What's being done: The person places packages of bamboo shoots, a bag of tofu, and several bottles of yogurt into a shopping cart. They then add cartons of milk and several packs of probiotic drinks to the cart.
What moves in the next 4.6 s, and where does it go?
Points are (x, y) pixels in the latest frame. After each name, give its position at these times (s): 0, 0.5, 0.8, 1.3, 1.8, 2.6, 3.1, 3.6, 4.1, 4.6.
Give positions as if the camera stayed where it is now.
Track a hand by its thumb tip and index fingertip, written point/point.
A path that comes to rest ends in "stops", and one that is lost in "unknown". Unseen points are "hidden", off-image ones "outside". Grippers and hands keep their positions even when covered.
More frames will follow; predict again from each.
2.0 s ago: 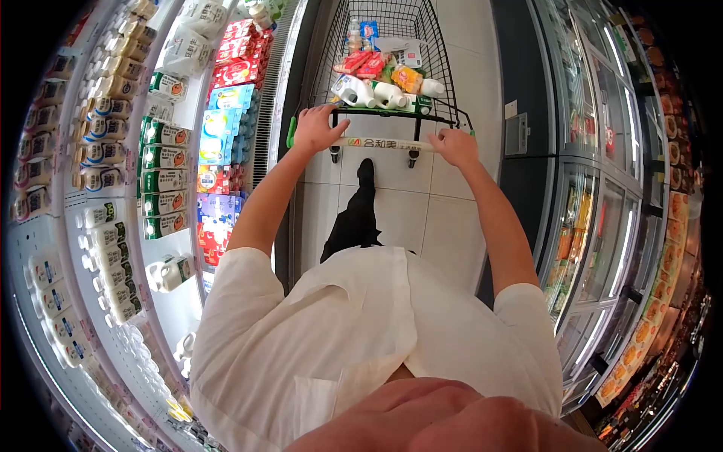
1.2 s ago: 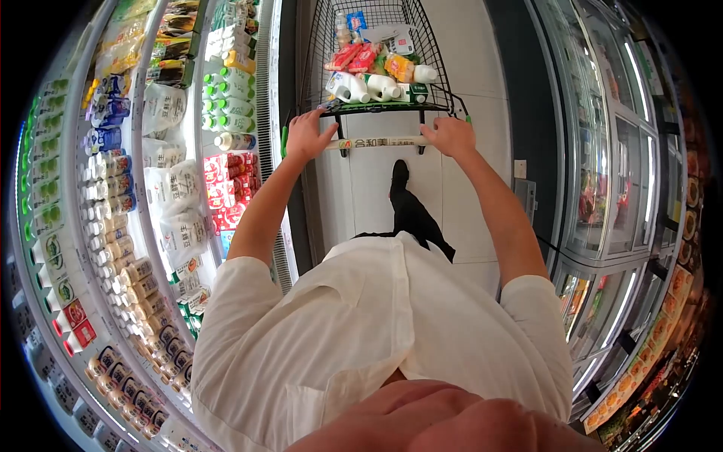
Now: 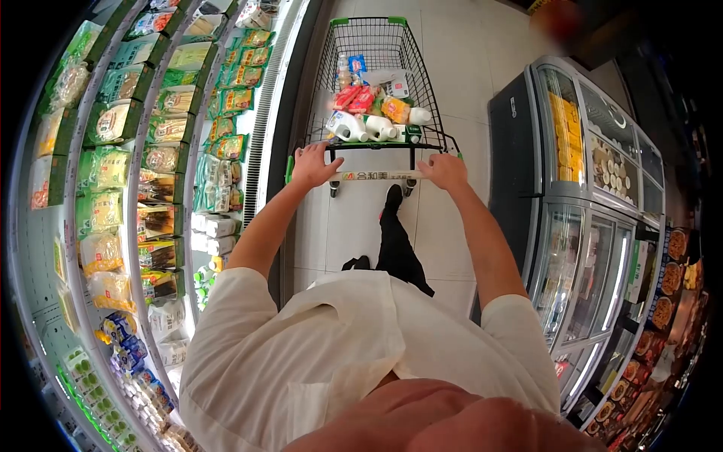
black wire shopping cart with green trim: (374, 99) (388, 23) (390, 1) outside outside outside outside outside outside outside
left hand: (340, 161)/(325, 144) (365, 71)/(348, 65) (376, 40)/(359, 38) (390, 6)/(375, 7) outside outside outside outside outside outside
right hand: (420, 166)/(433, 172) (435, 68)/(448, 77) (437, 37)/(449, 45) (441, 3)/(452, 11) outside outside outside outside outside outside

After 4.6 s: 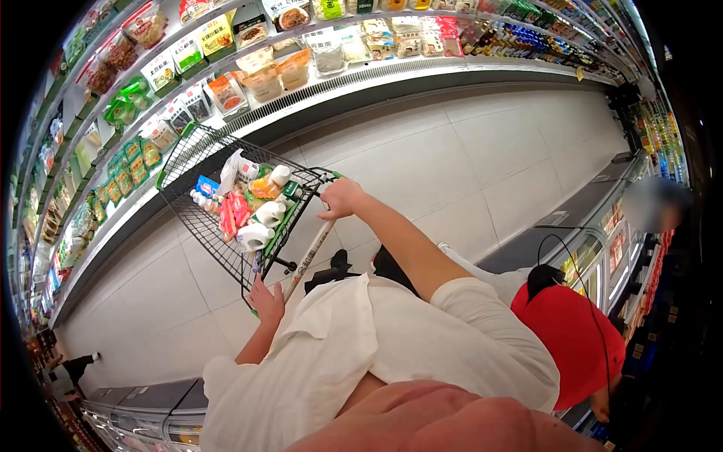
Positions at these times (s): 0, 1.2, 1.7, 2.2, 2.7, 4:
black wire shopping cart with green trim: (239, 203) (251, 106) (285, 76) (321, 71) (282, 84) (114, 189)
left hand: (278, 284)/(258, 274) (329, 169)/(302, 172) (373, 117)/(350, 127) (404, 114)/(384, 124) (367, 122)/(345, 134) (159, 198)/(153, 214)
right hand: (321, 217)/(337, 204) (341, 85)/(343, 82) (361, 52)/(363, 51) (387, 53)/(386, 50) (350, 56)/(351, 52) (155, 129)/(166, 120)

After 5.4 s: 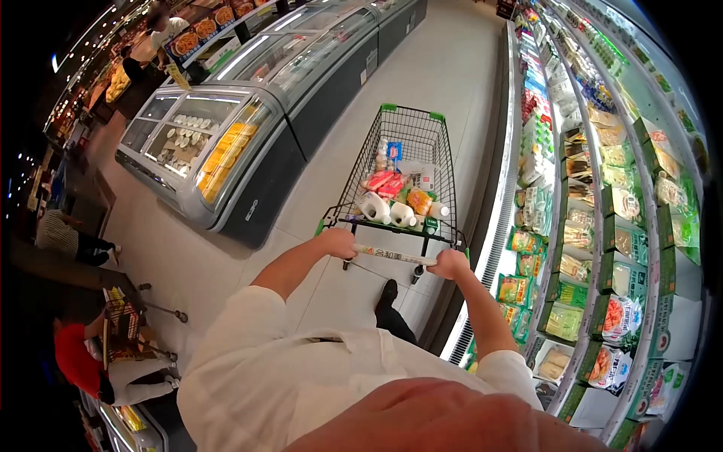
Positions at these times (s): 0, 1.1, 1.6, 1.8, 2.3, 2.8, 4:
black wire shopping cart with green trim: (402, 183) (438, 55) (445, 31) (446, 24) (449, 12) (452, 3) outside
left hand: (353, 257)/(344, 252) (412, 81)/(406, 82) (424, 48)/(419, 48) (428, 39)/(422, 39) (435, 21)/(430, 21) (438, 10)/(435, 10) outside
right hand: (428, 271)/(442, 267) (461, 94)/(468, 98) (463, 59)/(470, 64) (464, 49)/(470, 53) (464, 30)/(469, 34) (464, 17)/(468, 20) (467, 2)/(470, 3)

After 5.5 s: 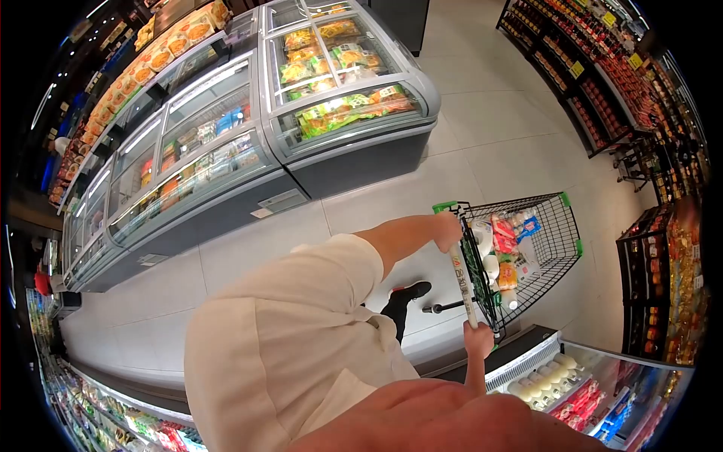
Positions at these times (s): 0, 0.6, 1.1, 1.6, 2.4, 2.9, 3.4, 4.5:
black wire shopping cart with green trim: (514, 254) (564, 258) (570, 267) (565, 271) (581, 272) (594, 273) (591, 291) (584, 312)
left hand: (441, 246)/(442, 240) (526, 234)/(527, 228) (544, 211)/(545, 205) (559, 189)/(562, 186) (615, 178)/(616, 179) (643, 210)/(643, 215) (647, 248)/(647, 252) (643, 300)/(640, 305)
right hand: (468, 322)/(474, 330) (524, 307)/(523, 315) (525, 284)/(520, 295) (527, 247)/(520, 258) (575, 183)/(567, 187) (613, 184)/(608, 184) (629, 209)/(625, 209) (636, 254)/(632, 249)

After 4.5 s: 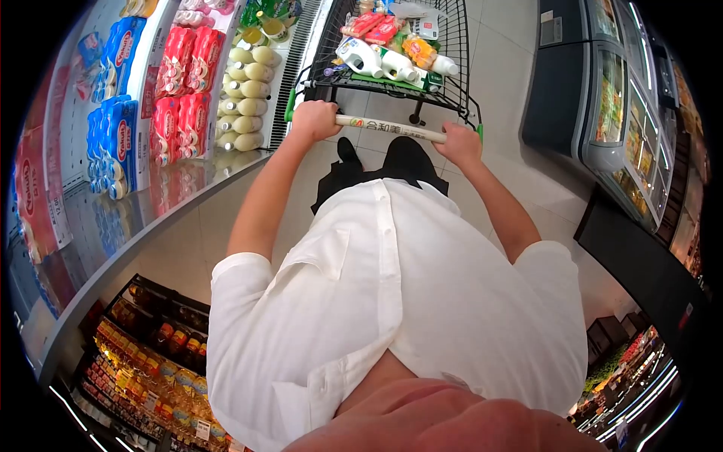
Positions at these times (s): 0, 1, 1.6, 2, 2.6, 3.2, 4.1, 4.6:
black wire shopping cart with green trim: (395, 45) (402, 11) (393, 8) (404, 1) stops
red Yakult multipack: (364, 24) (364, 24) (364, 24) (364, 24) (364, 24) (381, 13) (237, 56) (186, 62)
red Yakult multipack: (382, 31) (382, 31) (393, 31) (391, 29) (402, 43) (426, 54) (420, 30) (378, 24)
left hand: (337, 122)/(327, 119) (347, 117)/(338, 112) (360, 119)/(351, 116) (387, 92)/(374, 89) (374, 23)/(370, 34) (382, 20)/(364, 20) (225, 70)/(213, 77) (180, 79)/(171, 84)
right hand: (431, 139)/(447, 134) (404, 28)/(411, 29) (383, 34)/(388, 43) (382, 27)/(385, 34) (401, 47)/(401, 49) (431, 65)/(434, 60) (429, 38)/(427, 31) (390, 27)/(387, 24)

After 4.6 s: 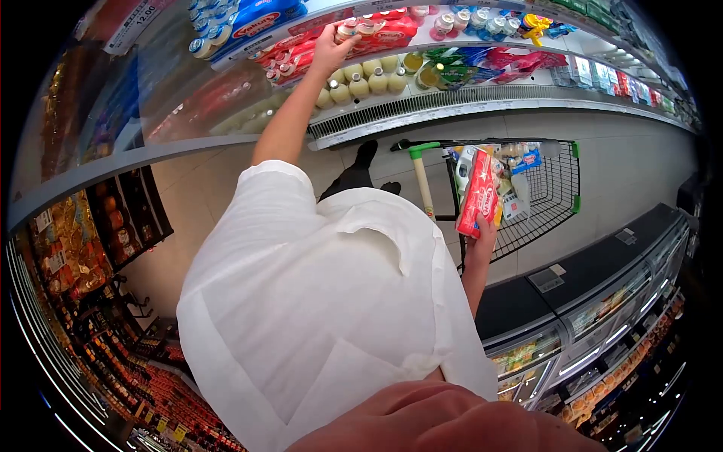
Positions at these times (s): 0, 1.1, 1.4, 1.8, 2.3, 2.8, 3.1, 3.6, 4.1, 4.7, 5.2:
red Yakult multipack: (378, 32) (367, 29) (361, 37) (355, 29) stops
red Yakult multipack: (478, 193) (449, 118) (441, 123) (381, 109) (301, 104) (289, 105) (292, 96) (290, 50) (291, 50) (291, 47) (286, 50)
left hand: (359, 35)/(349, 25) (345, 41)/(327, 30) (340, 60)/(320, 51) (348, 82)/(350, 79) (294, 89)/(318, 87) (277, 93)/(305, 80) (285, 85)/(298, 80) (308, 52)/(294, 43) (285, 40)/(294, 43) (276, 41)/(293, 44) (371, 80)/(371, 88)
right hand: (481, 213)/(482, 205) (452, 142)/(453, 134) (446, 145)/(447, 136) (398, 124)/(396, 111) (326, 136)/(323, 106) (320, 153)/(325, 101) (335, 114)/(346, 89) (349, 103)/(346, 97) (359, 102)/(356, 96) (375, 107)/(374, 101) (468, 163)/(470, 159)

